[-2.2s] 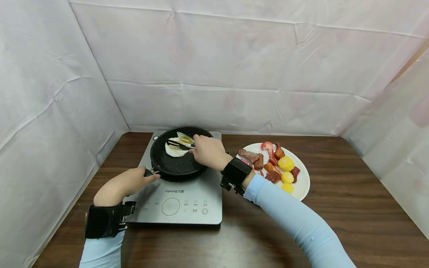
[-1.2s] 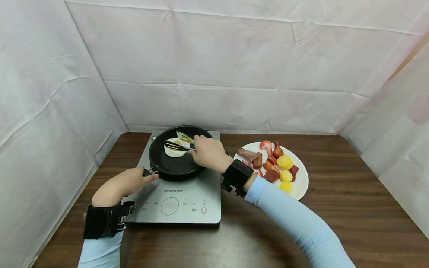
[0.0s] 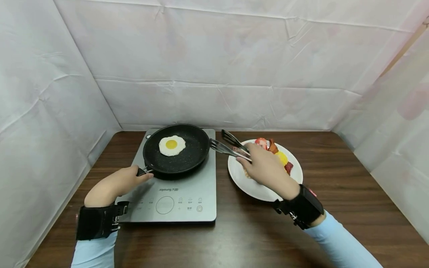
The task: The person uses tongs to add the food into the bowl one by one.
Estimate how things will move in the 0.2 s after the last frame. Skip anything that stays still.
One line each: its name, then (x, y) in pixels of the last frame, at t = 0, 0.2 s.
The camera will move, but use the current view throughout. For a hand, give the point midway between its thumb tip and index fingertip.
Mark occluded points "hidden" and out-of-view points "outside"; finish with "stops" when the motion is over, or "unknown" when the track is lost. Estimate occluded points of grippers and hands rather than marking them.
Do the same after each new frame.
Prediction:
metal tongs: (236, 149) (253, 152)
right hand: (240, 157) (257, 160)

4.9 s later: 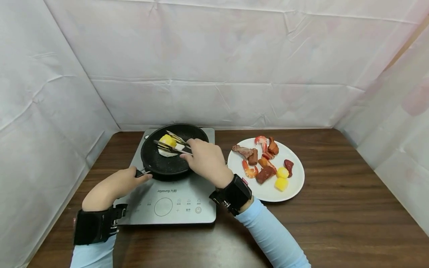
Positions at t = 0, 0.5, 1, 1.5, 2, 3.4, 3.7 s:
metal tongs: (180, 147) (174, 152) (172, 156) (173, 156) (173, 156) (185, 150) (202, 148)
yellow corn cob piece: (168, 142) (162, 149) (161, 156) (164, 156) stops
right hand: (183, 152) (177, 156) (176, 159) (178, 160) (178, 160) (192, 153) (207, 151)

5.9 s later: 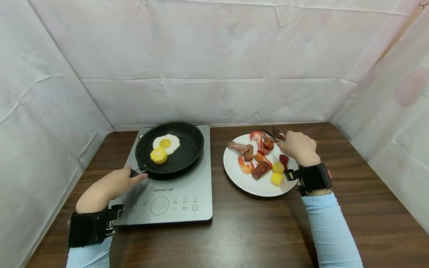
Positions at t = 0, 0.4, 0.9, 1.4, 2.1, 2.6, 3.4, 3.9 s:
metal tongs: (278, 136) (277, 136) (274, 136) (271, 135) (271, 130) (272, 126) (259, 118) (235, 121)
small orange-brown chicken drumstick: (268, 143) (268, 143) (268, 142) (266, 141) (261, 135) (260, 131) (245, 120) (220, 123)
right hand: (283, 143) (282, 141) (279, 140) (276, 140) (277, 136) (277, 132) (263, 125) (240, 128)

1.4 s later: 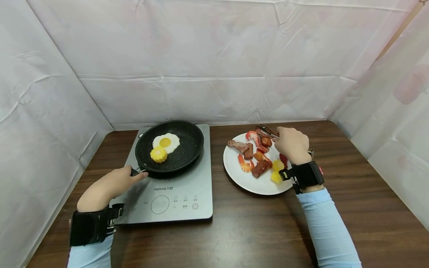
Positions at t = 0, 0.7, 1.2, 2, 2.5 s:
metal tongs: (271, 133) (271, 128) (271, 125) (258, 117) (234, 120)
small orange-brown chicken drumstick: (265, 139) (260, 134) (259, 129) (245, 119) (220, 122)
right hand: (275, 139) (276, 135) (277, 130) (263, 124) (240, 126)

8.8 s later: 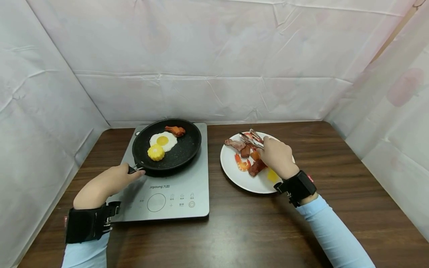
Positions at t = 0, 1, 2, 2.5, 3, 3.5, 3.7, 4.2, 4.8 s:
metal tongs: (255, 141) (258, 138) (258, 136) (254, 133) (238, 130) (217, 130) (206, 133) (193, 137) (190, 139)
red and white shrimp: (249, 137) (250, 134) (249, 131) (243, 126) (225, 123) (202, 123) (190, 127) (181, 135) (180, 140)
right hand: (263, 149) (266, 147) (264, 144) (258, 139) (242, 137) (220, 136) (209, 138) (198, 143) (196, 145)

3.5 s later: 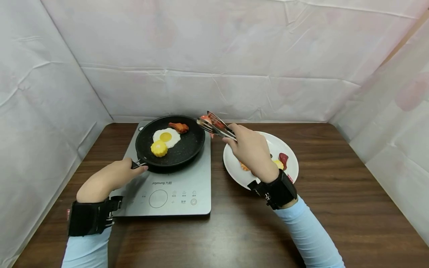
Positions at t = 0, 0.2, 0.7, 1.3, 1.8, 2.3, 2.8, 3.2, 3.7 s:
metal tongs: (221, 129) (210, 132) (197, 135) (194, 137) (195, 136) (195, 136) (194, 136) (197, 137) (199, 136)
red and white shrimp: (207, 121) (195, 125) (185, 133) (184, 138) stops
right hand: (224, 135) (214, 137) (202, 141) (200, 143) (200, 142) (200, 141) (200, 142) (201, 140) (203, 139)

